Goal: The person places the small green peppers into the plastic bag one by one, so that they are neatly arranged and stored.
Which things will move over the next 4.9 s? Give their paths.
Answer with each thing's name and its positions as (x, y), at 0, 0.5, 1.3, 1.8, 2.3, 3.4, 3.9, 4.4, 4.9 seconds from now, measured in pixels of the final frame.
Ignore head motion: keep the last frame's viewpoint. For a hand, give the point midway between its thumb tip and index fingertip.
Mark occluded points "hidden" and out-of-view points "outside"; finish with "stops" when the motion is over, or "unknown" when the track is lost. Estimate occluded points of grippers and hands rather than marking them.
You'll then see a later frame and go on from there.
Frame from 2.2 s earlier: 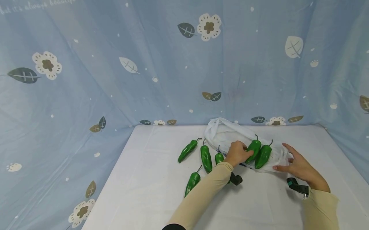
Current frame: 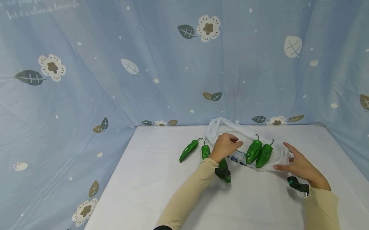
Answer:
left hand: (241, 143) (226, 136) (197, 131) (184, 133) (180, 138) (183, 149) (184, 150) stops

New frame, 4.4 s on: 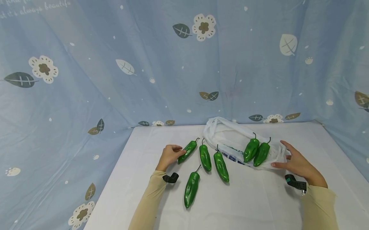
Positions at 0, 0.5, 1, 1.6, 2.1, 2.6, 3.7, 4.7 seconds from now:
small green pepper: (187, 151) (186, 151) (185, 150) (185, 149) (186, 145) (191, 140) (202, 135) (214, 133)
left hand: (183, 151) (182, 152) (181, 151) (181, 149) (182, 146) (187, 140) (198, 135) (209, 133)

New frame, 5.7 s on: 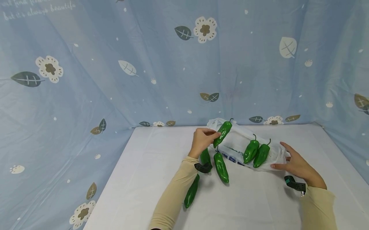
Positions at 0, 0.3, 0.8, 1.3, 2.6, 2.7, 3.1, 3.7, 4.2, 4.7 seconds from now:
small green pepper: (223, 134) (225, 134) (230, 134) (233, 135) (239, 140) (239, 140) (239, 141) (240, 142) stops
left hand: (219, 134) (221, 134) (227, 135) (231, 136) (236, 141) (236, 141) (237, 143) (237, 144) (238, 146) (239, 147)

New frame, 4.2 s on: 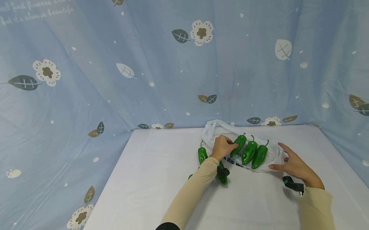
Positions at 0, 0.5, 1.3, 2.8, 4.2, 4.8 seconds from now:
left hand: (236, 147) (237, 148) (238, 150) (237, 148) (213, 139) (200, 140)

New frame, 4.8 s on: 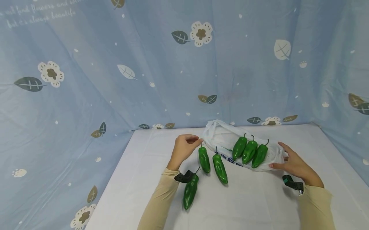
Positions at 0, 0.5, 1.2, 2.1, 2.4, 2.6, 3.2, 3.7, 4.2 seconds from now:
left hand: (200, 140) (190, 145) (179, 159) (184, 178) (186, 181) (187, 183) (190, 186) (189, 186) (184, 183)

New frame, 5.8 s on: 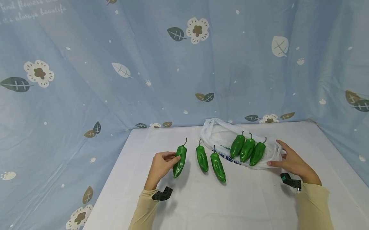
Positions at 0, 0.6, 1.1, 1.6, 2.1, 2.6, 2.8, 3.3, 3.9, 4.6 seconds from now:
small green pepper: (179, 161) (184, 152) (187, 148) (192, 142) (197, 136) (202, 132) (204, 132) (207, 130) (212, 130) (217, 131)
left hand: (177, 157) (181, 148) (185, 143) (190, 138) (195, 132) (201, 128) (202, 128) (206, 127) (211, 127) (216, 128)

